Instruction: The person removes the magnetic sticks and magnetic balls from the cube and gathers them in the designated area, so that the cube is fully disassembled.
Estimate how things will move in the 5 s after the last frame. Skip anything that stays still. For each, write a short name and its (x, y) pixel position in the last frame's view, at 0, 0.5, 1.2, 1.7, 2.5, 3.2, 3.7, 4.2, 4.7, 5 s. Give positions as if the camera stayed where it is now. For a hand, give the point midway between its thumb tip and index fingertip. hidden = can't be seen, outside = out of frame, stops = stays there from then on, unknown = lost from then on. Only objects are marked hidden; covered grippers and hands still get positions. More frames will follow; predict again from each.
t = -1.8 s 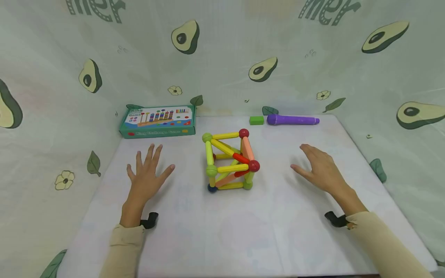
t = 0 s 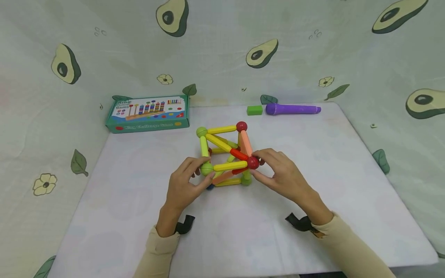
right hand: (253, 167) (251, 165) (252, 164) (251, 163) (248, 162) (247, 164) (246, 163) (245, 161) (249, 158) (248, 158)

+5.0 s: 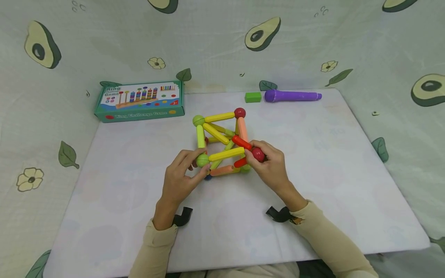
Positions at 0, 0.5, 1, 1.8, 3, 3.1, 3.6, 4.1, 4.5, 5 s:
red magnetic ball: (258, 154) (256, 156) (259, 156) (281, 138) (277, 125) (278, 125) (279, 128) (283, 126) (280, 126) (279, 122)
short red magnetic stick: (242, 143) (239, 145) (247, 149) (266, 134) (265, 120) stops
short red magnetic stick: (241, 162) (239, 165) (242, 166) (264, 146) (266, 128) (267, 128) (266, 130) (268, 128) (266, 127) (267, 123)
right hand: (248, 150) (247, 153) (249, 153) (274, 132) (274, 119) (274, 120) (274, 128) (275, 127) (273, 127) (272, 119)

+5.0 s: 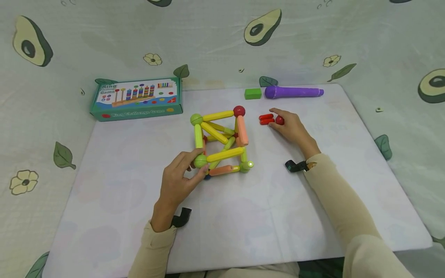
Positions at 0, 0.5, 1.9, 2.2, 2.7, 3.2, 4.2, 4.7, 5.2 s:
red magnetic ball: (280, 120) (278, 121) (285, 142) (288, 141) (285, 126) (261, 109) (251, 111) stops
short red magnetic stick: (266, 117) (266, 119) (270, 141) stops
short red magnetic stick: (267, 121) (266, 123) (271, 146) stops
right hand: (272, 116) (270, 122) (276, 144) (278, 141) (285, 124) (262, 108) (260, 114) (254, 159) (246, 170)

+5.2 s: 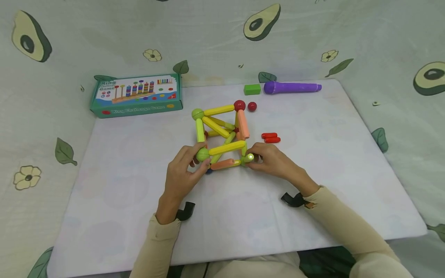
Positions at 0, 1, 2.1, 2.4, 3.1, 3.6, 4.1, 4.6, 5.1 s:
long light green magnetic stick: (249, 158) (272, 128) (261, 115) (263, 117) (258, 114) stops
right hand: (248, 164) (266, 138) (270, 117) (271, 112) (270, 113) (270, 114) (271, 114) (271, 116) (269, 135)

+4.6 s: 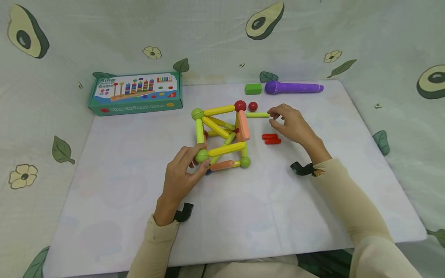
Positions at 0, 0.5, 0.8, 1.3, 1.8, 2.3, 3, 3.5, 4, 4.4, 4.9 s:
short red magnetic stick: (273, 141) (273, 141) (270, 141) (264, 137) stops
long salmon pink magnetic stick: (243, 125) (243, 125) (243, 125) (243, 125) (243, 125) (243, 125) (247, 120) (261, 116) (271, 115) (268, 114) (266, 117)
right hand: (272, 117) (270, 136) (273, 140) (270, 139) (271, 138) (256, 122) (243, 112) (258, 109) (269, 113) (267, 114) (265, 118)

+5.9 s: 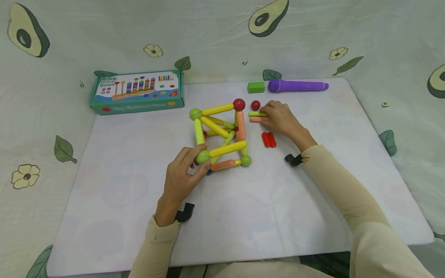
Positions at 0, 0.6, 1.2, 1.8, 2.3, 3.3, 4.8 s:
red magnetic ball: (255, 105) (255, 105) (255, 105) (255, 105) (255, 105) (255, 105) (254, 93)
long light green magnetic stick: (259, 114) (260, 115) (257, 116) (261, 116) (263, 118) (275, 119) (276, 120)
long salmon pink magnetic stick: (260, 120) (261, 119) (260, 121) (261, 120) (261, 121) (270, 119) (271, 121)
right hand: (261, 117) (264, 117) (263, 123) (268, 119) (268, 123) (278, 125) (257, 93)

